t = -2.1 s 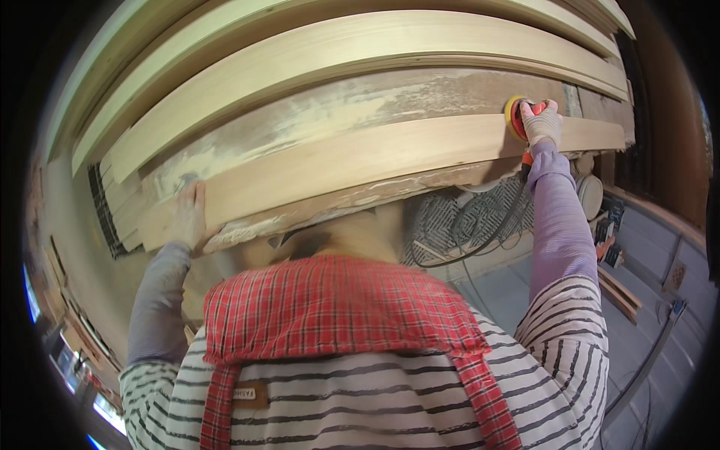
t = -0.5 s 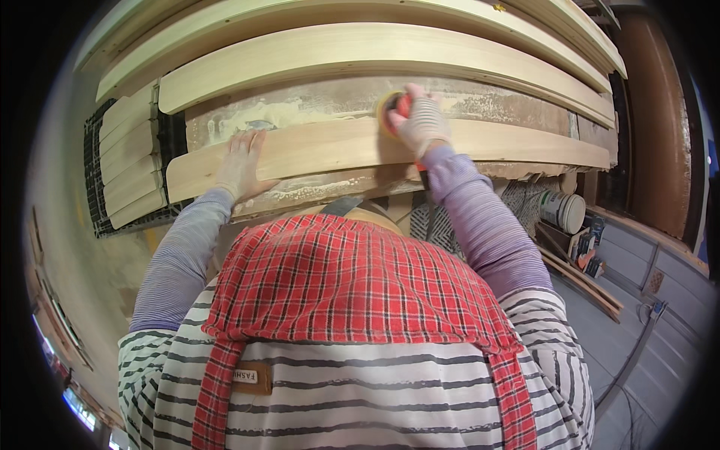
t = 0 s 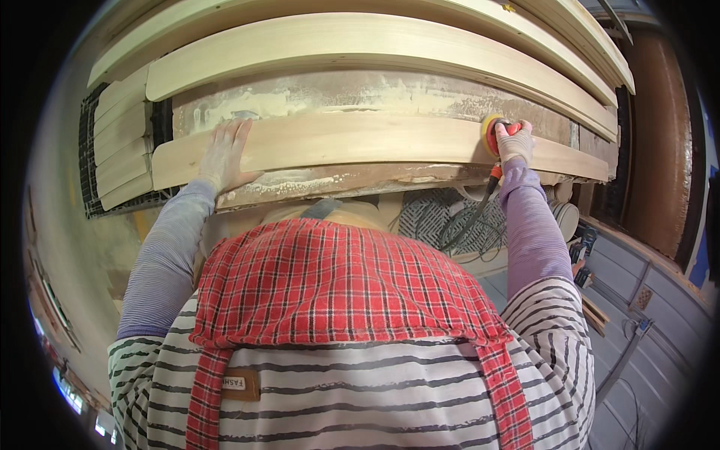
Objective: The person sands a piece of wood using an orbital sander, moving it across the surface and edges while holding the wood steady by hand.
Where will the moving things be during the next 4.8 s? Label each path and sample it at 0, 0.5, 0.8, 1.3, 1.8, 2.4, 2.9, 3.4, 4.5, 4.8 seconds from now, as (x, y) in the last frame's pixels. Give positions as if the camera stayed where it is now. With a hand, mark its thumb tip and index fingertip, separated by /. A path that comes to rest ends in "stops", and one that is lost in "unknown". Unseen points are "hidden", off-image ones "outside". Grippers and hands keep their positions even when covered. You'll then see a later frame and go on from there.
red and yellow orbital sander: (501, 135) (325, 133) (360, 142) (507, 143) (453, 130) (162, 148) (309, 130) (312, 147) (237, 137) (370, 114)
long pale wooden plank: (377, 137) (365, 139) (366, 139) (380, 140) (332, 139) (297, 144) (313, 137) (309, 146) (316, 143) (314, 141)
left hand: (255, 171)/(249, 119) (263, 167)/(255, 115) (262, 167)/(254, 114) (259, 170)/(242, 120) (164, 162)/(170, 159) (155, 164)/(186, 157) (176, 154)/(184, 145) (175, 144)/(187, 141) (174, 129)/(185, 143) (170, 134)/(182, 149)
right hand: (498, 124)/(520, 120) (325, 143)/(335, 118) (358, 152)/(369, 130) (506, 134)/(528, 132) (448, 114)/(474, 109) (164, 153)/(167, 132) (300, 124)/(325, 102) (309, 141)/(337, 126) (237, 143)/(245, 126) (364, 106)/(392, 88)

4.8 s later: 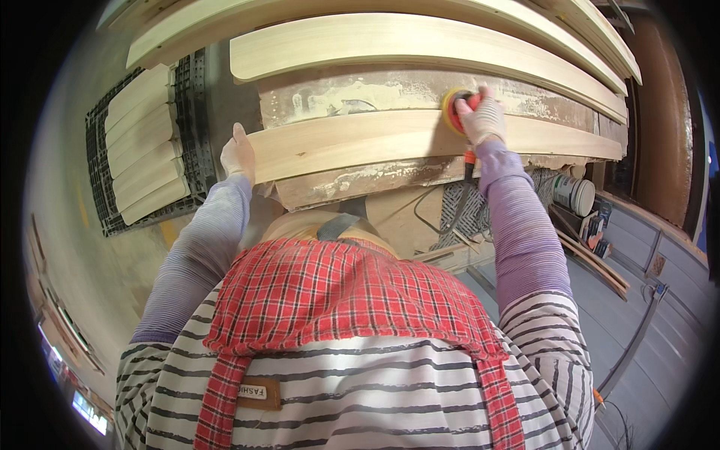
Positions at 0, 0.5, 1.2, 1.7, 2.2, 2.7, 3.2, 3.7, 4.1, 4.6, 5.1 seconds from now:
red and yellow orbital sander: (464, 110) (454, 105) (409, 104) (523, 120) (427, 104) (362, 137) (349, 128) (374, 143) (388, 137) (425, 121) (473, 117)
long pale wooden plank: (433, 133) (428, 133) (425, 133) (439, 130) (431, 131) (440, 134) (440, 134) (440, 134) (447, 129) (444, 134) (494, 141)
left hand: (237, 124)/(246, 142) (238, 124)/(248, 140) (240, 123)/(246, 140) (229, 129)/(235, 146) (237, 121)/(247, 137) (237, 144)/(251, 146) (206, 182)/(215, 178) (240, 160)/(230, 143) (246, 108)/(259, 123) (229, 102)/(255, 116) (217, 104)/(242, 118)
right hand: (461, 103)/(480, 89) (452, 97)/(473, 86) (407, 103)/(425, 82) (525, 109)/(543, 108) (425, 99)/(445, 81) (364, 141)/(377, 124) (343, 123)/(361, 113) (366, 148)/(385, 128) (389, 137)/(409, 124) (422, 123)/(442, 116) (467, 122)/(486, 115)

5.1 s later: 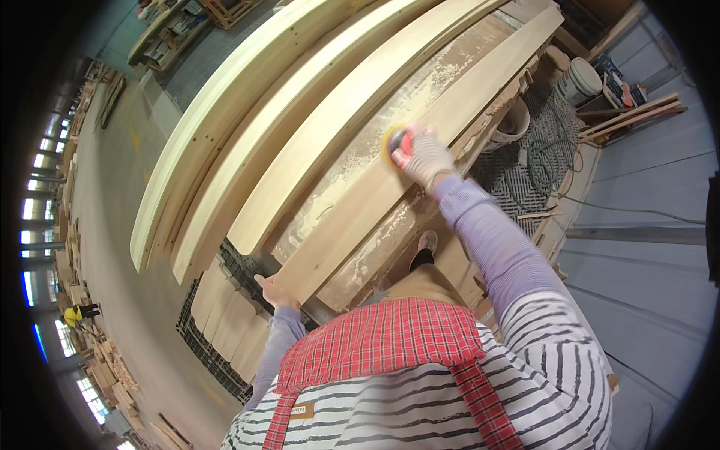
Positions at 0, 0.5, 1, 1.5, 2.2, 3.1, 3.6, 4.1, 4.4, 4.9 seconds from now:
red and yellow orbital sander: (402, 145) (413, 125) (326, 233) (448, 85) (478, 62) (514, 32) (533, 29) (501, 50) outside (358, 38)
long pale wooden plank: (422, 146) (401, 161) (412, 163) (436, 134) (462, 104) (501, 67) (485, 87) (446, 132) (441, 136) (396, 194)
left hand: (257, 275)/(280, 273) (262, 275)/(282, 275) (283, 277)/(279, 279) unknown
right hand: (400, 153)/(409, 132) (411, 123)/(420, 108) (320, 232)/(321, 229) (448, 86)/(445, 72) (478, 57)/(479, 52) (513, 31)/(513, 25) (528, 18)/(531, 12) (504, 47)/(493, 34) outside (364, 21)/(359, 18)

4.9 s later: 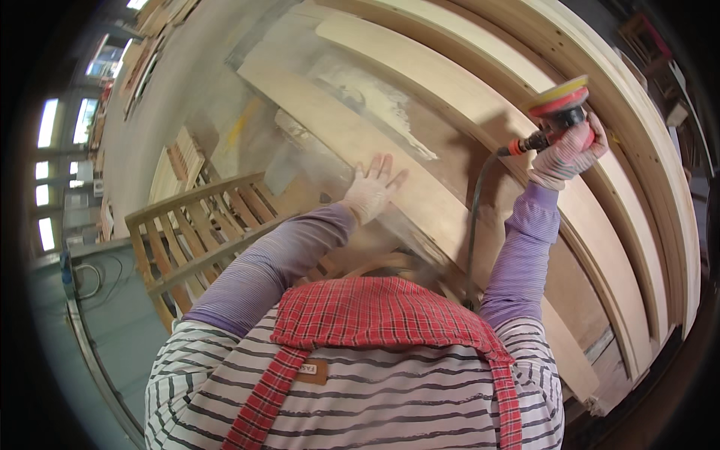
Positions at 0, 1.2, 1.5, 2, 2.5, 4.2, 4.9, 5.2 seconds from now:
red and yellow orbital sander: (562, 115) (640, 279) (599, 238) (499, 81) (384, 17) (488, 413) (550, 319) (588, 371)
long pale wooden plank: (382, 163) (420, 190) (411, 185) (357, 148) (342, 135) (471, 220) (495, 258) (510, 275)
left hand: (392, 207)/(406, 169) (396, 204)/(425, 160) (394, 206)/(421, 159) (341, 172)/(368, 135) (324, 154)/(343, 124) (517, 252)/(507, 228) (474, 265)/(511, 245) (482, 293)/(526, 271)
right hand: (586, 121)/(594, 119) (630, 281)/(651, 300) (588, 242)/(615, 258) (477, 85)/(529, 90) (376, 27)/(417, 11) (495, 409)/(516, 421) (540, 321)/(552, 318) (590, 369)/(597, 373)

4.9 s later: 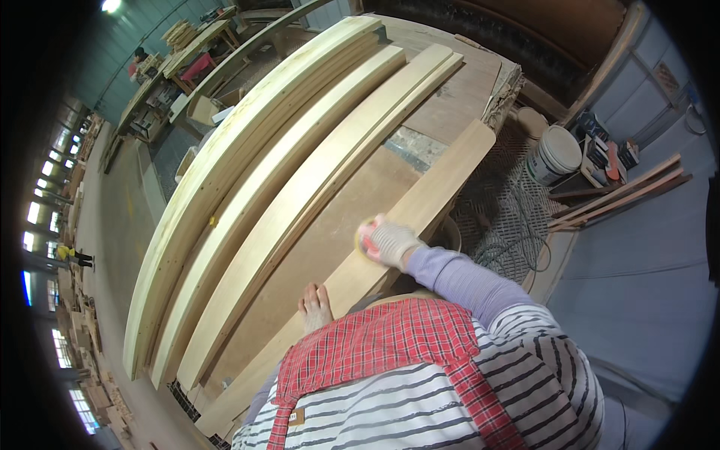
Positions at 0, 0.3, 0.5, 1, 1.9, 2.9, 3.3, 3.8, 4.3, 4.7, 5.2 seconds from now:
red and yellow orbital sander: (370, 238) (448, 143) (472, 119) (395, 200) (448, 196) (471, 129) (474, 152) (476, 129) (466, 121) (464, 125) (431, 157)
long pale wooden plank: (335, 295) (346, 280) (350, 278) (338, 283) (364, 266) (360, 264) stops
left hand: (345, 311)/(319, 285) (368, 302)/(340, 267) (373, 298)/(344, 264) (376, 280)/(353, 245) (380, 233)/(375, 233) (375, 237)/(372, 234) (377, 233)/(373, 232) stops
right hand: (373, 251)/(369, 236) (444, 143)/(450, 129) (470, 116)/(477, 103) (399, 209)/(398, 193) (448, 205)/(452, 190) (470, 131)/(476, 115) (471, 154)/(479, 140) (474, 131)/(482, 116) (464, 119)/(474, 106) (460, 125)/(468, 110) (431, 161)/(433, 147)

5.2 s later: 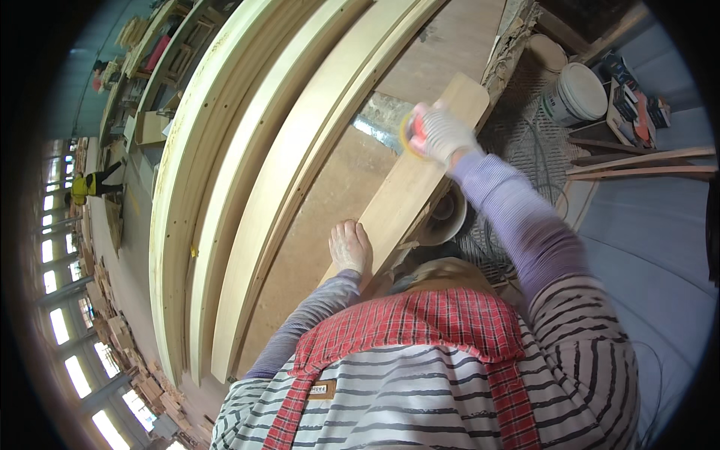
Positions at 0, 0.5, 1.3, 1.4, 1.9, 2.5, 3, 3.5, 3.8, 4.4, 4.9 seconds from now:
red and yellow orbital sander: (419, 133) (399, 167) (390, 197) (402, 183) (384, 205) (456, 119) (426, 196) (390, 256) (474, 131) (401, 153) (459, 148)
long pale wooden plank: (344, 263) (339, 284) (322, 323) (322, 324) (328, 306) (326, 310) (327, 309) (326, 313) (328, 318) (327, 315) (326, 311)
left hand: (360, 225)/(356, 224) (366, 217)/(363, 218) (333, 281)/(332, 279) (333, 281)/(331, 279) (345, 253)/(342, 252) (346, 255)/(341, 251) (347, 255)/(343, 250) (349, 256)/(344, 251) (351, 262)/(347, 256) (350, 256)/(346, 251) (348, 253)/(344, 250)
right hand: (418, 140)/(420, 118) (402, 166)/(405, 138) (382, 207)/(384, 186) (394, 181)/(401, 160) (384, 201)/(391, 181) (450, 110)/(463, 93) (421, 196)/(427, 175) (395, 258)/(391, 236) (471, 124)/(478, 108) (403, 154)/(403, 130) (450, 148)/(458, 127)

